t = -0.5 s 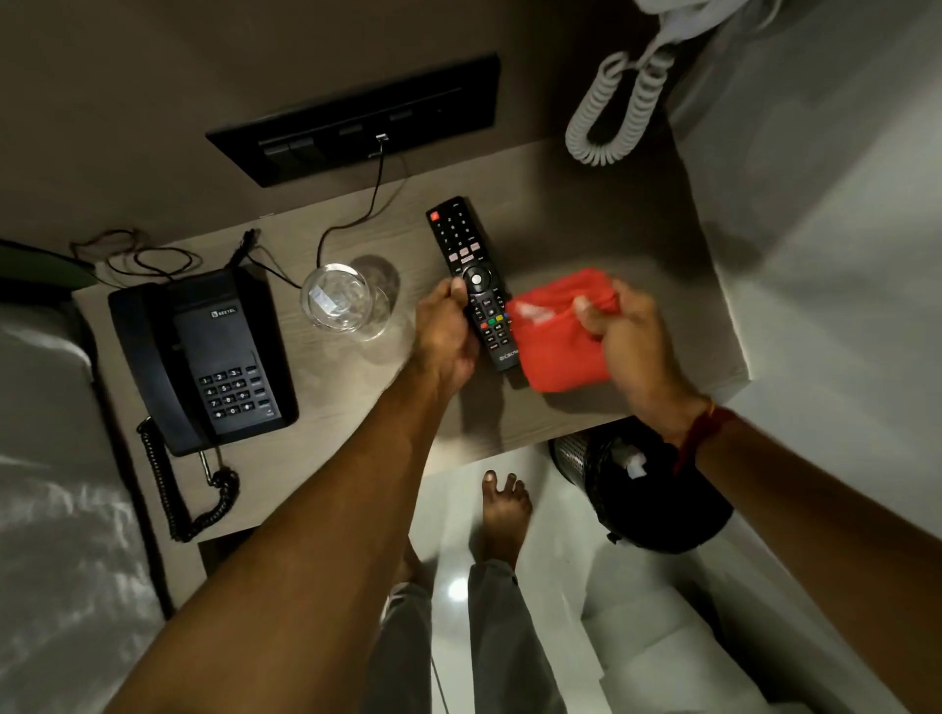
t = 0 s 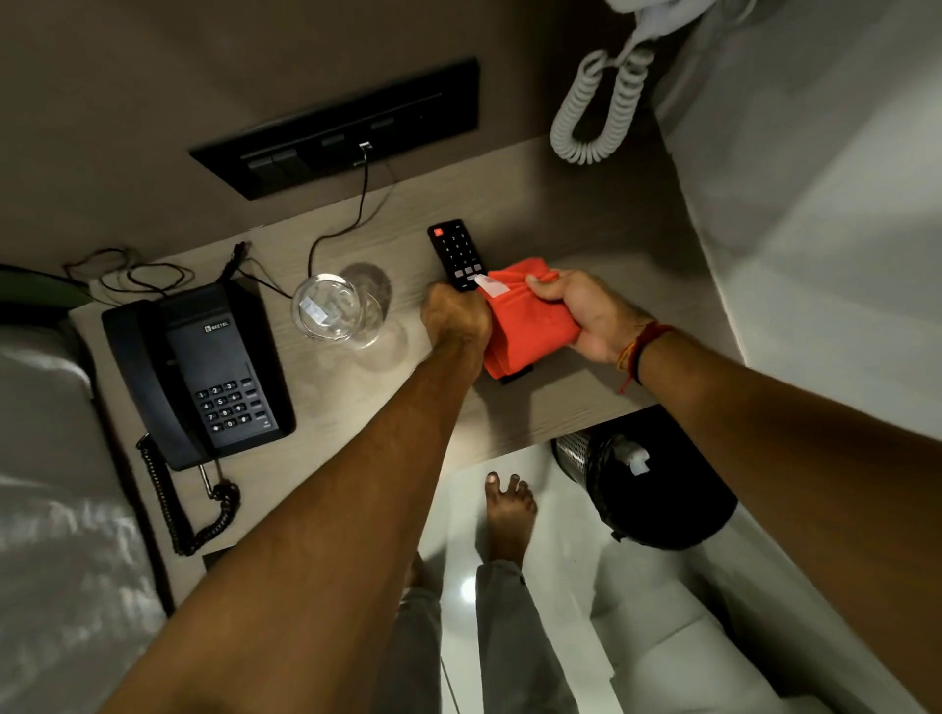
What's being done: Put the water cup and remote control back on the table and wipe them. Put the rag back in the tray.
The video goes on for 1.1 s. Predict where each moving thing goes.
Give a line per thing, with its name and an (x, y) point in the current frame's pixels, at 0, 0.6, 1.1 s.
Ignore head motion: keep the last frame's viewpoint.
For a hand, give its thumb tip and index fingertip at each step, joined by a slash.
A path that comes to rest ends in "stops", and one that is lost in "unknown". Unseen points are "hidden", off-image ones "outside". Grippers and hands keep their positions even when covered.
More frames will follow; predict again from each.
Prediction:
red folded rag: (524, 317) (787, 506) outside
left hand: (463, 299)/(460, 295) (853, 458)/(835, 484) outside
right hand: (527, 286)/(514, 282) (874, 499)/(835, 447) outside

